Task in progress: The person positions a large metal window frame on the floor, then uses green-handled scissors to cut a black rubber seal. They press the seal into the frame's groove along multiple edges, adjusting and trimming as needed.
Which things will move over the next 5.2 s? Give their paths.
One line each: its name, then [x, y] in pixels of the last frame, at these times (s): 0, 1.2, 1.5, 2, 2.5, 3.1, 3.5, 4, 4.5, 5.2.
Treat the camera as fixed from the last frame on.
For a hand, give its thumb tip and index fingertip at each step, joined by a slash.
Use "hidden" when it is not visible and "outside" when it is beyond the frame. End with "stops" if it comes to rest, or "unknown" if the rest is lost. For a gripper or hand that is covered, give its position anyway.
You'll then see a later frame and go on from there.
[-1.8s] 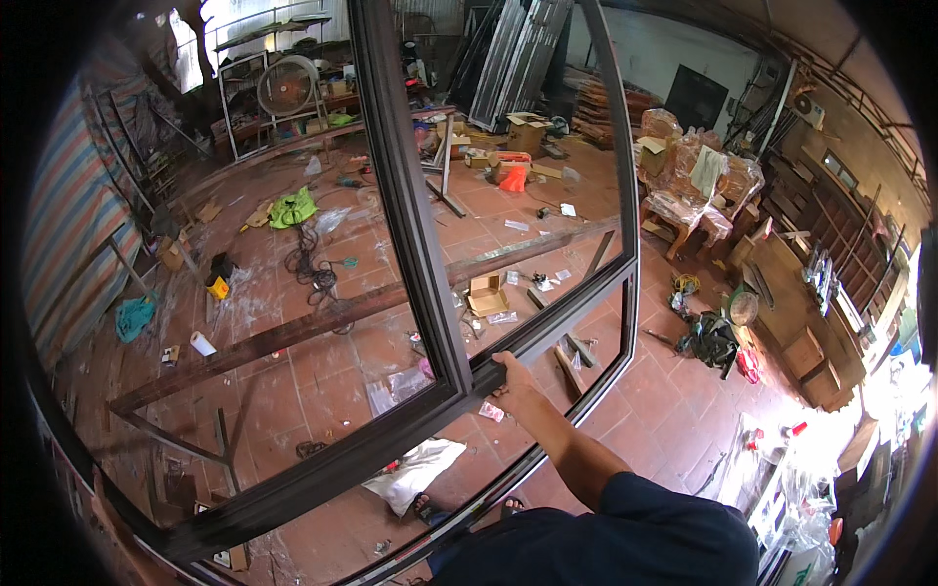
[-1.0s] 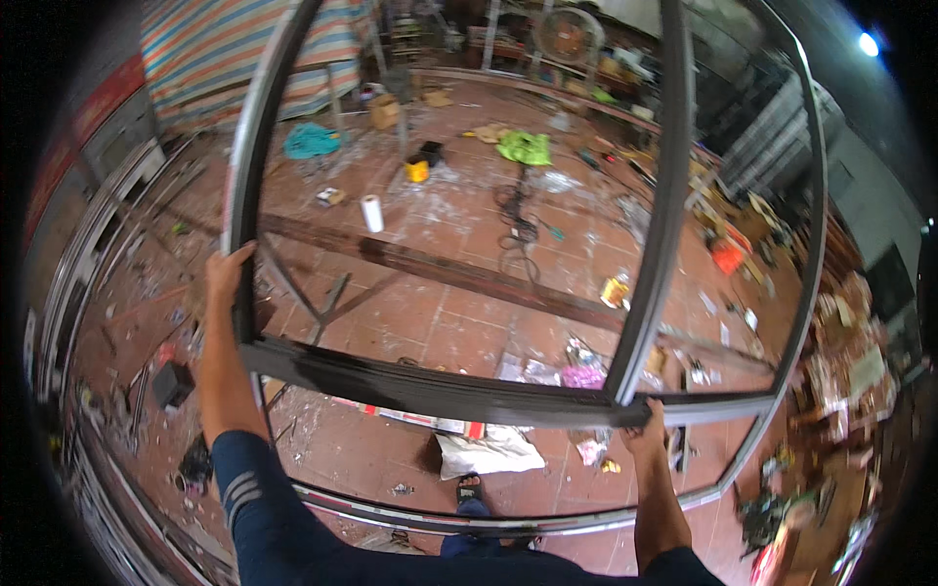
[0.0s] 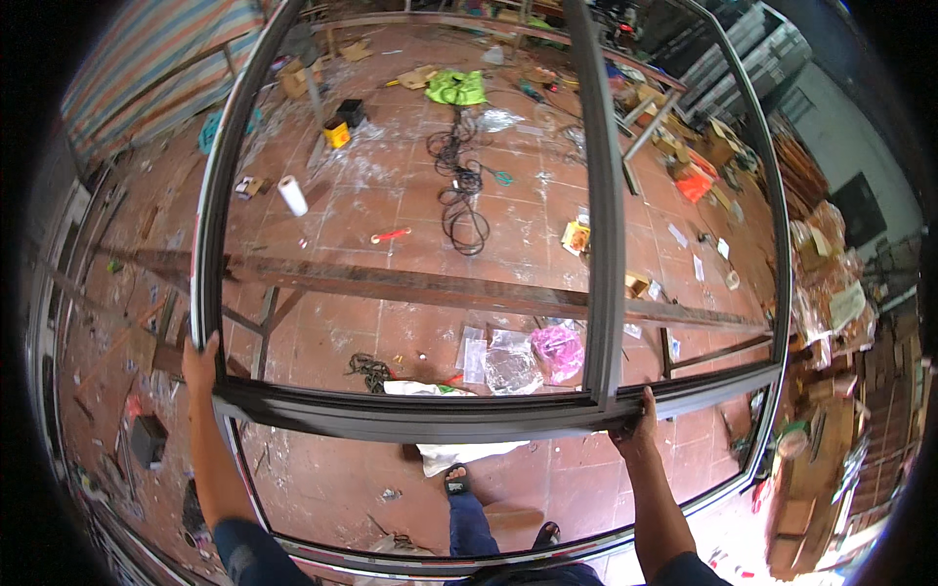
large dark metal window frame: [607, 242] [594, 263] [600, 262] [591, 261] [611, 278] [595, 254] [557, 186] [518, 134] stops
left hand: [214, 335]/[199, 333] [395, 565]/[379, 569] [412, 574]/[394, 577] [442, 585]/outside outside outside/[352, 577] [267, 535]/[279, 502] [228, 419]/[256, 399] [508, 465]/[518, 469] [683, 483]/[670, 480]
right hand: [648, 389]/[628, 393] [686, 510]/[676, 510] [702, 501]/[693, 502] [721, 473]/[715, 475] [732, 483]/[720, 479] [727, 483]/[709, 480] [709, 466]/[690, 453] [670, 418]/[641, 410] [617, 484]/[607, 483] [701, 534]/[690, 536]

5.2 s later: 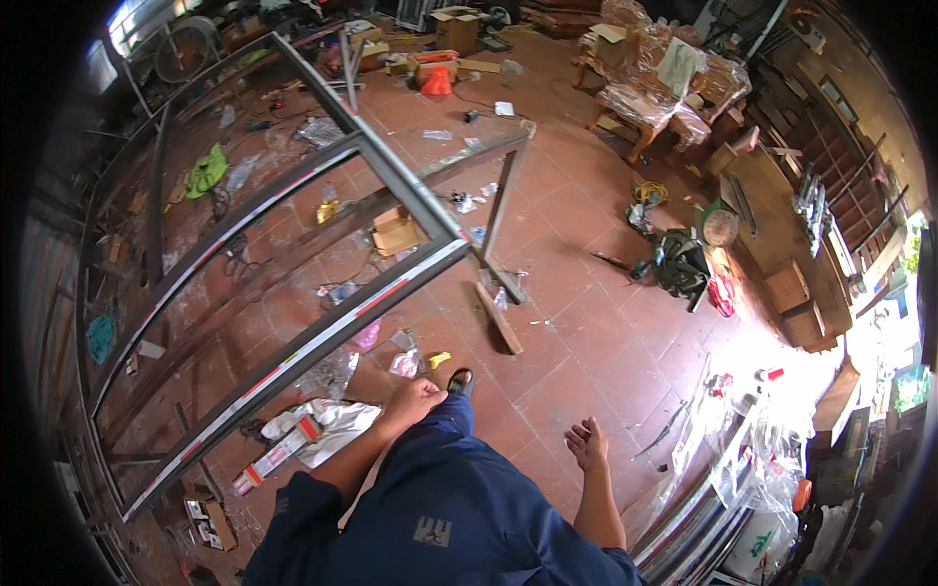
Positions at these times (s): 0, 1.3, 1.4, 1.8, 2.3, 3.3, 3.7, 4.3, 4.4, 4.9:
left hand: [445, 396]/[435, 398] [469, 148]/[455, 168] [469, 150]/[458, 168] [478, 160]/[469, 172] [472, 181]/[468, 194] [392, 154]/[389, 162] [336, 118]/[336, 123] [359, 122]/[357, 135] [349, 106]/[346, 117] [366, 92]/[366, 104]
right hand: [592, 419]/[583, 425] [665, 238]/[660, 247] [663, 207]/[659, 214] [604, 170]/[605, 177] [541, 106]/[543, 112] [441, 73]/[445, 76] [406, 72]/[409, 74] [315, 41]/[309, 36] stops

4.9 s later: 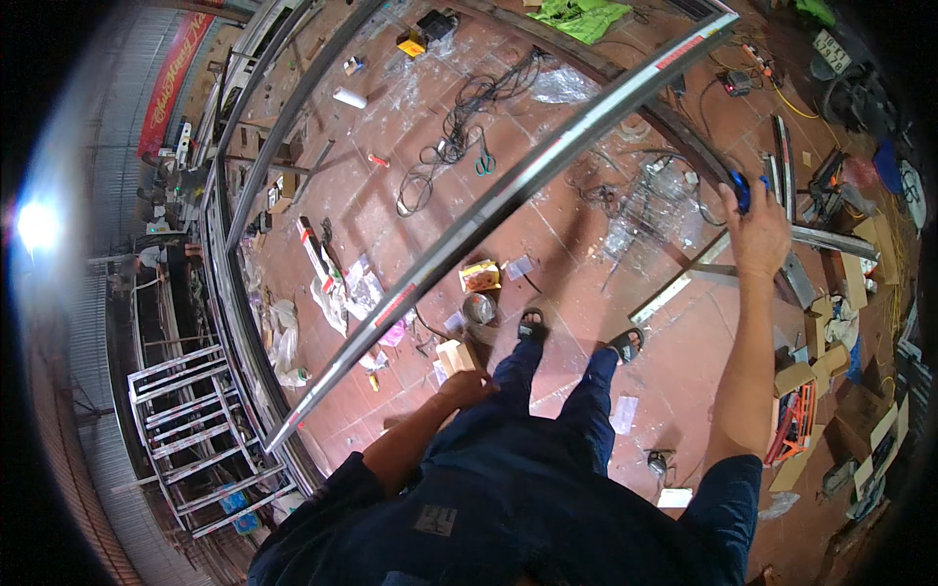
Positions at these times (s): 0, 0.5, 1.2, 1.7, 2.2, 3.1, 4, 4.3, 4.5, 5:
green-handled scissors: [485, 157] [485, 157] [485, 157] [485, 157] [485, 157] [482, 169] [413, 158] [430, 146] [422, 149] [381, 148]
blue T-handle tool: [742, 190] [751, 192] [666, 304] [574, 298] [551, 272] hidden hidden hidden hidden hidden
left hand: [498, 392]/[488, 385] [453, 406]/[454, 403] [528, 310]/[528, 306] [513, 269]/[508, 269] [503, 248]/[501, 249] [425, 175]/[425, 176] [383, 125]/[382, 125] [371, 128]/[374, 129] [358, 132]/[362, 136] [341, 148]/[344, 153]
right hand: [725, 186]/[748, 174] [736, 187]/[769, 181] [657, 289]/[664, 283] [566, 293]/[571, 289] [544, 273]/[545, 276] [491, 171]/[509, 163] [426, 155]/[429, 154] [440, 147]/[444, 145] [431, 145]/[435, 144] [378, 142]/[382, 139]

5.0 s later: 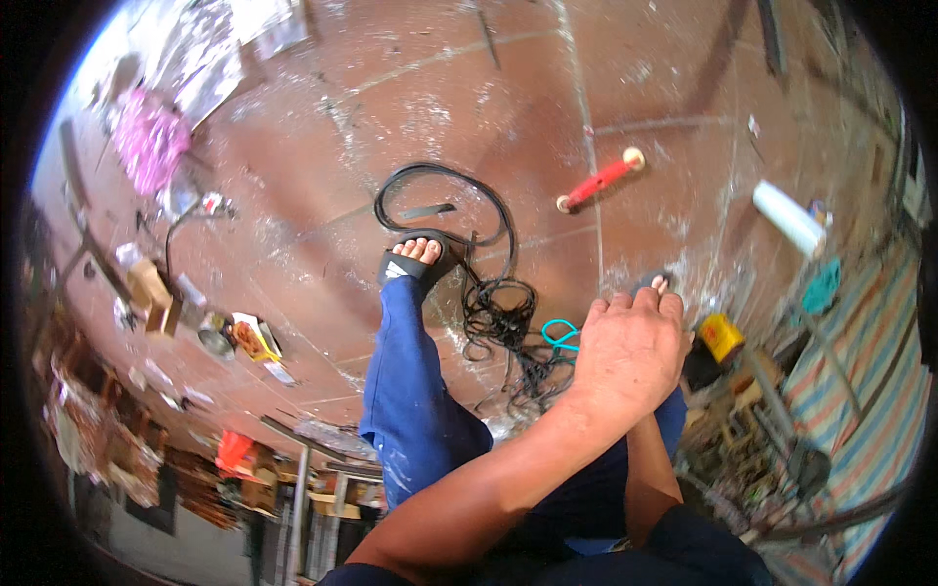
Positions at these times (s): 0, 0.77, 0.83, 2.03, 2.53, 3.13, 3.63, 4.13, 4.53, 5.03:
green-handled scissors: [563, 337] [685, 371] [689, 371] [697, 387] [681, 388] [688, 469] [800, 557] hidden hidden hidden
black rubber seal strip: [495, 305] [505, 329] [502, 330] [520, 321] [554, 326] [671, 401] [694, 489] [811, 532] [810, 576] hidden
left hand: [672, 339]/[657, 316] [498, 304]/[479, 307] [490, 300]/[472, 307] [491, 308]/[472, 314] [529, 306]/[529, 304] [698, 448]/[692, 457] [700, 485]/[702, 439] [788, 480]/[770, 454] [471, 542]/[473, 514] [576, 543]/[570, 519]
right hand: [595, 322]/[602, 314] [677, 358]/[672, 358] [678, 358]/[673, 360] [666, 363]/[660, 376] [655, 368]/[647, 378] [654, 437]/[632, 440] [793, 517]/[782, 517] unknown

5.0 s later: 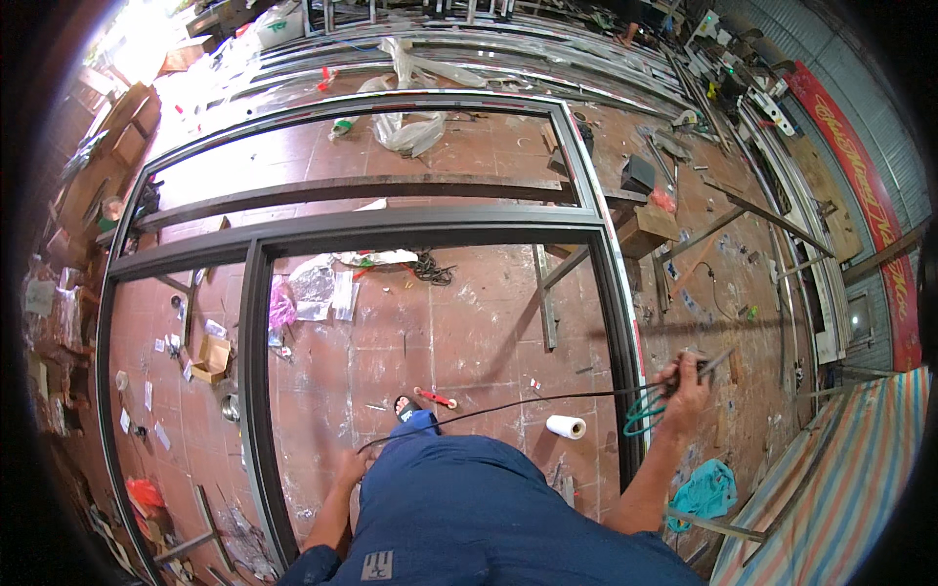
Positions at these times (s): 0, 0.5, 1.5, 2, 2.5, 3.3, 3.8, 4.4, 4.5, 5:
green-handled scissors: [663, 396] [463, 320] [588, 290] [581, 271] [542, 216] [545, 308] [553, 315] [609, 222] [601, 220] [594, 222]
black rubber seal strip: [491, 409] [428, 303] [432, 373] [506, 298] [541, 249] [526, 287] [498, 300] [435, 404] [426, 415] [423, 435]
left hand: [365, 450]/[367, 456] [416, 353]/[411, 343] [449, 393]/[438, 402] [524, 320]/[493, 286] [545, 211]/[535, 219] [524, 317]/[536, 297] [530, 333]/[526, 315] [417, 407]/[410, 402] [407, 426]/[403, 423] [398, 451]/[394, 456]
right hand: [687, 350]/[674, 354] [461, 326]/[456, 322] [579, 259]/[576, 259] [582, 239]/[575, 242] [569, 227]/[553, 225] [552, 304]/[544, 287] [567, 315]/[551, 303] [614, 232]/[611, 217] [604, 229]/[601, 215] [596, 231]/[591, 219]

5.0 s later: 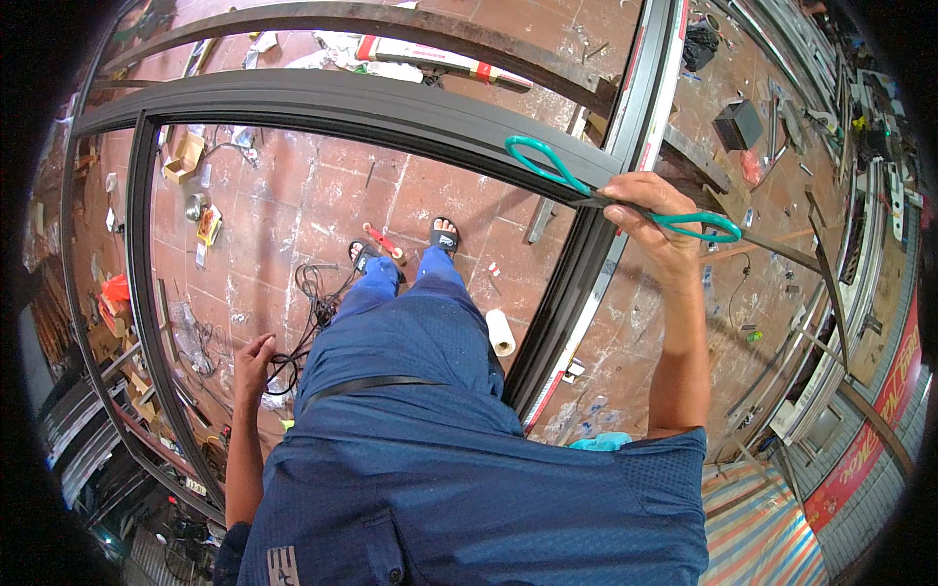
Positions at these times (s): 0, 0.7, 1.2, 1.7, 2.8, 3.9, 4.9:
green-handled scissors: [613, 201] [593, 193] [604, 192] [616, 199] [610, 196] [610, 188] [632, 205]
black rubber seal strip: [308, 322] [301, 323] [306, 320] [306, 318] [306, 315] [492, 224] hidden
left hand: [271, 340]/[274, 337] [271, 340]/[274, 335] [277, 332]/[280, 326] [278, 329]/[281, 323] [280, 321]/[283, 316] [535, 149]/[538, 122] [600, 175]/[585, 157]
right hand: [605, 216]/[610, 193] [591, 210]/[583, 186] [609, 206]/[607, 185] [617, 212]/[617, 191] [610, 211]/[611, 189] [588, 204]/[592, 175] [596, 211]/[592, 184]

